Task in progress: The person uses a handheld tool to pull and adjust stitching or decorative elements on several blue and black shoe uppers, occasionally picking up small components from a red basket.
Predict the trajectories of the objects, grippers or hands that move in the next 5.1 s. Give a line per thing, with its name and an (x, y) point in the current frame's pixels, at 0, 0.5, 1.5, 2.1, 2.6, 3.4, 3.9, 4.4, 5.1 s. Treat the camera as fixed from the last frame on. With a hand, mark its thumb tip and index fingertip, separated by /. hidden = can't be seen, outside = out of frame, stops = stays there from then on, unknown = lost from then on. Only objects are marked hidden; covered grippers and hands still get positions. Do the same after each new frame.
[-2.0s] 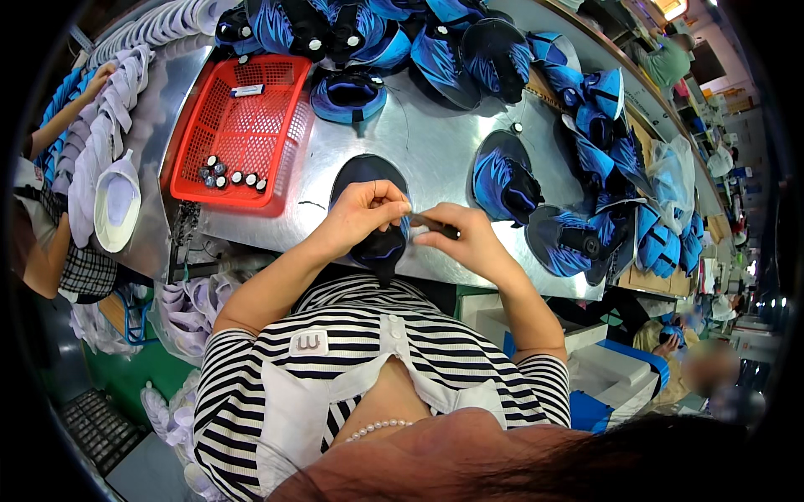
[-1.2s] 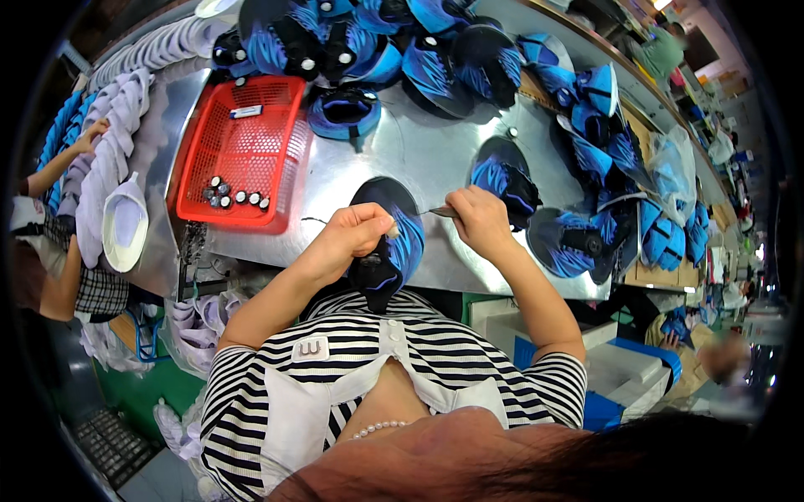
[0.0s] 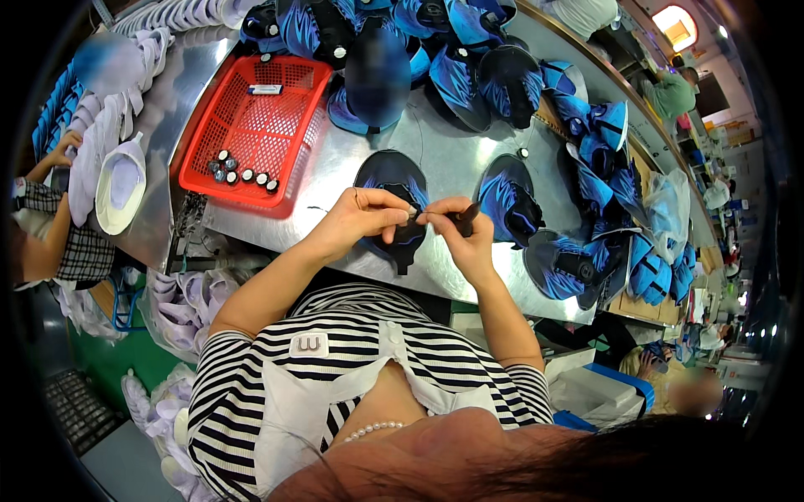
black thread snips: (466, 217) (437, 223) (519, 196) (538, 234) (548, 257) (438, 234) (459, 203) (451, 206) (440, 216)
blue and black shoe upper: (391, 207) (396, 208) (397, 203) (408, 25) (441, 94) stops
blue and black shoe upper: (509, 201) (509, 201) (509, 201) (509, 201) (468, 197) (398, 209) stops
blue and black shoe upper: (565, 265) (565, 265) (565, 265) (558, 260) (519, 237) (490, 185) stops
small round lacing dial: hidden hidden hidden hidden hidden hidden (327, 170) (389, 187) (391, 188)
left hand: (403, 215)/(410, 215) (409, 213)/(410, 214) (409, 182)/(420, 180) (374, 54)/(381, 27) (448, 243)/(483, 214) (225, 155)/(232, 146) (321, 175)/(327, 161) (385, 190)/(391, 171) (386, 194)/(392, 175)
right hand: (430, 224)/(430, 214) (441, 236)/(446, 217) (519, 199)/(523, 188) (553, 250)/(560, 237) (542, 255)/(547, 246) (422, 228)/(418, 218) (428, 205)/(425, 198) (418, 210)/(415, 211) (411, 214)/(412, 216)

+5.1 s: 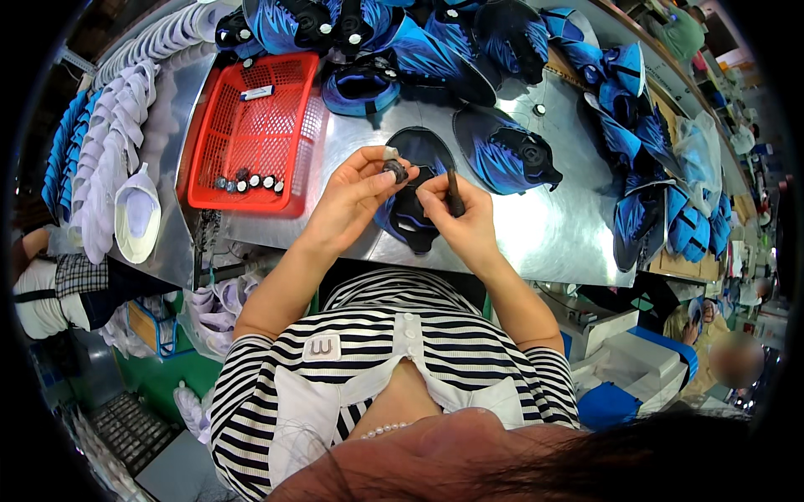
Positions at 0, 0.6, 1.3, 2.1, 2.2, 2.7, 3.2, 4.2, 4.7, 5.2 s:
black thread snips: (454, 192) (435, 198) (497, 160) (498, 161) (498, 160) (496, 159) (496, 162) (486, 160) (490, 170) (514, 163)
small round lacing dial: (394, 169) (410, 191) (461, 159) (463, 163) (462, 163) (461, 163) (456, 168) (449, 169) hidden hidden
left hand: (390, 177)/(394, 156) (401, 200)/(404, 164) (434, 180)/(432, 190) (439, 187)/(433, 197) (440, 189)/(434, 198) (440, 185)/(433, 194) (442, 182)/(438, 179) (442, 191)/(425, 143) (443, 196)/(437, 153) (374, 130)/(391, 137)
right hand: (421, 194)/(424, 196) (415, 197)/(425, 181) (467, 161)/(464, 154) (471, 164)/(468, 158) (469, 165)/(466, 159) (470, 167)/(466, 157) (458, 176)/(458, 168) (453, 170)/(447, 167) (458, 177)/(460, 171) (503, 162)/(495, 171)

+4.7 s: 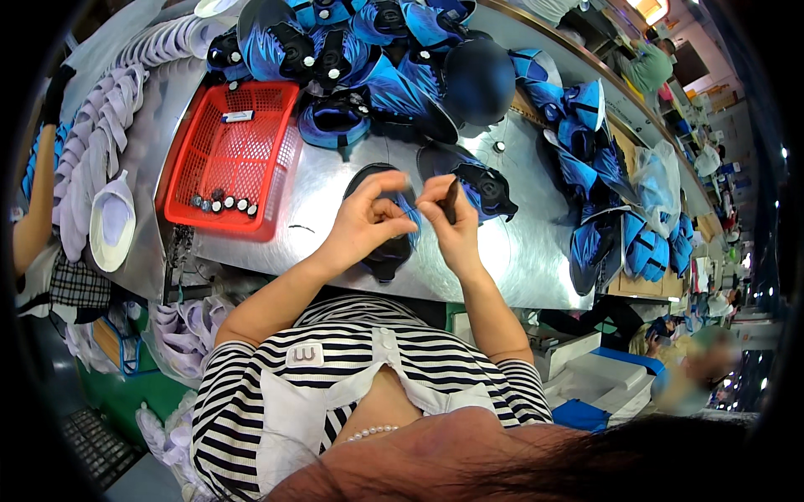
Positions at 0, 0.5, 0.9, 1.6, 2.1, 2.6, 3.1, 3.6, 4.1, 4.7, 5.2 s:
black thread snips: (451, 201) (472, 194) (495, 203) (447, 237) (435, 240) (451, 231) (441, 227) (458, 245) (435, 251) (433, 242) hidden
blue and black shoe upper: (382, 222) (388, 219) (392, 215) (396, 231) (394, 230) (368, 264) (383, 238) (389, 247) (387, 246) (385, 244) (351, 272)
small round lacing dial: hidden hidden hidden (405, 216) hidden hidden hidden (415, 245) hidden hidden hidden
left hand: (407, 224)/(403, 185) (348, 160)/(363, 168) (404, 206)/(402, 211) (400, 217)/(401, 221) (409, 233)/(401, 233) (383, 229)/(386, 241) (398, 229)/(401, 233) (408, 242)/(414, 240) (410, 239)/(409, 241) (411, 234)/(407, 229) (377, 211)/(380, 223)
right hand: (421, 207)/(423, 201) (462, 193)/(455, 201) (471, 198)/(469, 187) (427, 227)/(432, 218) (429, 254)/(426, 217) (452, 226)/(456, 218) (419, 229)/(415, 230) (430, 247)/(430, 242) (433, 266)/(432, 245) (430, 252)/(430, 219) (465, 215)/(465, 200)

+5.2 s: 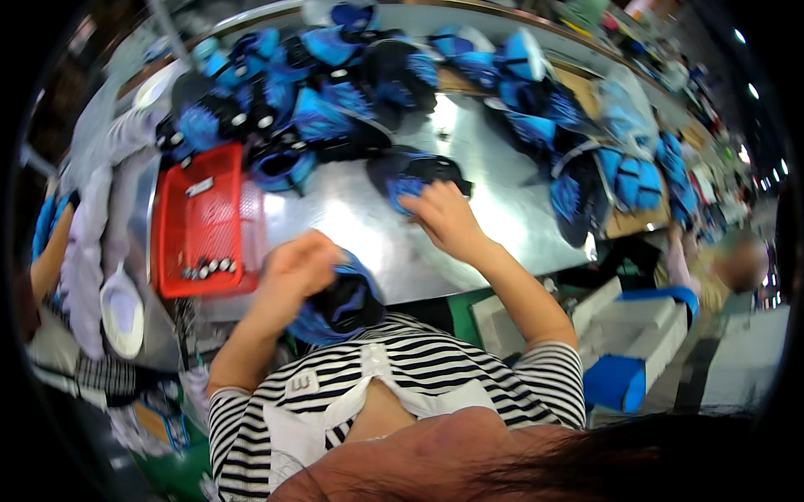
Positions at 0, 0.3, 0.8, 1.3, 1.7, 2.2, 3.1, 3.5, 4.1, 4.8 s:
black thread snips: hidden hidden hidden hidden hidden hidden hidden (350, 208) (349, 251) (395, 222)
blue and black shoe upper: (333, 299) (267, 78) (255, 69) stops
blue and black shoe upper: (417, 177) (417, 177) (408, 186) (313, 258) stops
blue and black shoe upper: (575, 201) (575, 201) (539, 208) (378, 178) (379, 175) (393, 213) stops
blue and black shoe upper: hidden hidden (563, 154) (557, 158) (549, 163) (485, 187) (428, 167) stops
small round lacing dial: hidden hidden hidden hidden hidden hidden hidden hidden (284, 251) (306, 248)
left hand: (317, 239)/(325, 249) (257, 73)/(246, 49) (425, 225)/(439, 184) (381, 262)/(400, 209) (399, 214)/(411, 174) (374, 305)/(385, 269) (230, 270)/(229, 261) (229, 255)/(224, 247) (287, 258)/(283, 247) (306, 254)/(301, 236)
right hand: (416, 211)/(410, 197) (554, 142)/(561, 133) (534, 174)/(543, 165) (482, 187)/(473, 170) (559, 208)/(556, 193) (532, 200)/(521, 205) (449, 208)/(447, 185) (341, 222)/(335, 214) (343, 256)/(329, 249) (361, 240)/(351, 228)

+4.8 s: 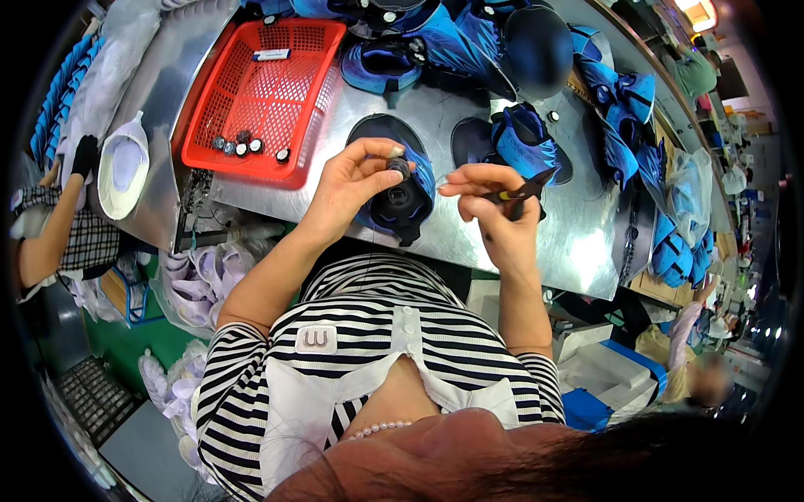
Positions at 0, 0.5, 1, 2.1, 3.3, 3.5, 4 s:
black thread snips: (521, 193) (479, 167) (467, 173) (447, 140) (470, 159) (467, 145) (486, 164)
small round lacing dial: (397, 167) (405, 156) (399, 152) (412, 139) (433, 154) (433, 159) hidden
left hand: (394, 173)/(395, 152) (400, 159)/(403, 140) (389, 155)/(392, 136) (380, 224)/(399, 209) (420, 166)/(423, 161) (422, 169)/(423, 163) (400, 136)/(416, 130)
right hand: (476, 192)/(470, 174) (436, 177)/(437, 166) (429, 176)/(429, 176) (419, 143)/(418, 138) (440, 159)/(439, 150) (440, 148)/(437, 146) (491, 131)/(485, 137)

